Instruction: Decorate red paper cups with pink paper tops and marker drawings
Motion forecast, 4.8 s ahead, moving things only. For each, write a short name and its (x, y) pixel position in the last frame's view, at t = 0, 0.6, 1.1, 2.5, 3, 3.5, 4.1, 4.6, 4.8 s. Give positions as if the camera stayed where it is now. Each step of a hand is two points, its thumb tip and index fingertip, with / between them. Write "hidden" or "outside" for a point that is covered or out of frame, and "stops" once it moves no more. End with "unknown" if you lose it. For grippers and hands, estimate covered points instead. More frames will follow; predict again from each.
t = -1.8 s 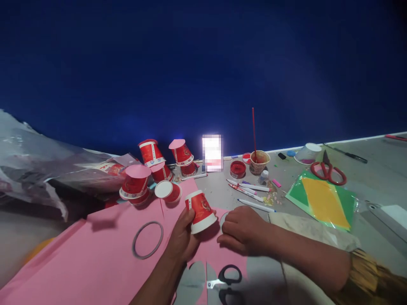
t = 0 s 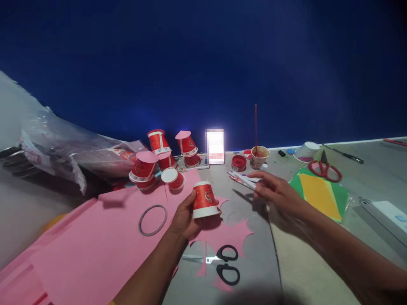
white marker with blue ends: (252, 186) (235, 184) (242, 181) (236, 203) (236, 207) (236, 208) (236, 207) (234, 208) (234, 210)
right hand: (253, 187)/(247, 182) (237, 178)/(231, 181) (239, 176)/(239, 181) (226, 204)/(226, 206) (226, 208)/(225, 210) (226, 209)/(224, 211) (226, 209)/(224, 212) (226, 210)/(222, 213) (226, 213)/(223, 216)

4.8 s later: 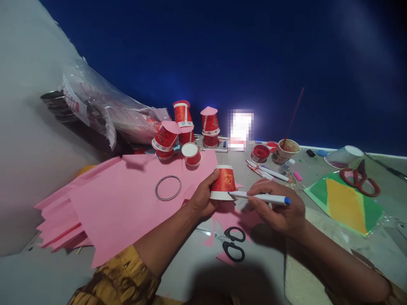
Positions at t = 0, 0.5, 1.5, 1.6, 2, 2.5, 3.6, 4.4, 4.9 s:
white marker with blue ends: (259, 197) (259, 200) (260, 199) (262, 200) (261, 196) (258, 198) (258, 203) (264, 202) (263, 205)
right hand: (251, 197)/(247, 198) (250, 199)/(246, 202) (252, 197)/(248, 201) (252, 198)/(249, 202) (251, 193)/(248, 197) (248, 197)/(243, 199) (245, 203)/(242, 202) stops

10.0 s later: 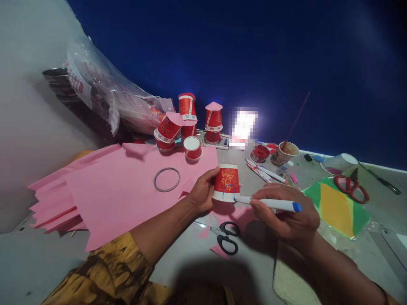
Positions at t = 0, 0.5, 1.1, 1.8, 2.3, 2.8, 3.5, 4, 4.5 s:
left hand: (221, 167)/(233, 169) (222, 168)/(234, 170) (225, 170)/(237, 171) (225, 171)/(238, 170) (225, 171)/(238, 171) (229, 173)/(238, 171) stops
right hand: (254, 196)/(252, 204) (258, 191)/(256, 199) (259, 190)/(255, 197) (258, 190)/(254, 199) (258, 189)/(257, 200) (255, 190)/(253, 199) (252, 194)/(251, 204) stops

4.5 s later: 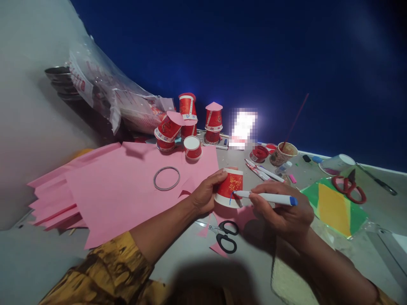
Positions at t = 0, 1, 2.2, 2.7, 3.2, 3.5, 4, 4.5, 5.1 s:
red paper cup with white rim: (230, 188) (229, 187) (229, 187) (228, 184) (223, 180) stops
white marker with blue ends: (265, 197) (258, 202) (264, 193) (276, 183) (265, 177) (261, 181) (261, 182) (259, 185) (258, 186)
left hand: (229, 173)/(236, 170) (228, 170)/(234, 170) (228, 171)/(234, 170) (224, 168)/(233, 170) (219, 164)/(229, 168) stops
right hand: (251, 191)/(249, 200) (246, 198)/(244, 206) (251, 188)/(250, 194) (265, 177)/(263, 182) (254, 173)/(254, 179) (250, 179)/(250, 183) (249, 179)/(251, 184) (246, 181)/(249, 187) (245, 182)/(248, 188)

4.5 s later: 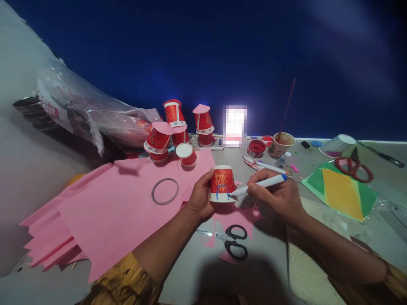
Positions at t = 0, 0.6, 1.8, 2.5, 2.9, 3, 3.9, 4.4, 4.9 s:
white marker with blue ends: (258, 186) (257, 187) (257, 189) (263, 159) (263, 174) (264, 173) (257, 202) (258, 199) (258, 198)
right hand: (244, 184)/(248, 189) (244, 185)/(247, 190) (243, 189)/(247, 193) (260, 152)/(265, 161) (261, 174)/(262, 179) (261, 174)/(261, 174) (245, 200)/(244, 201) (246, 198)/(245, 200) (247, 195)/(245, 197)

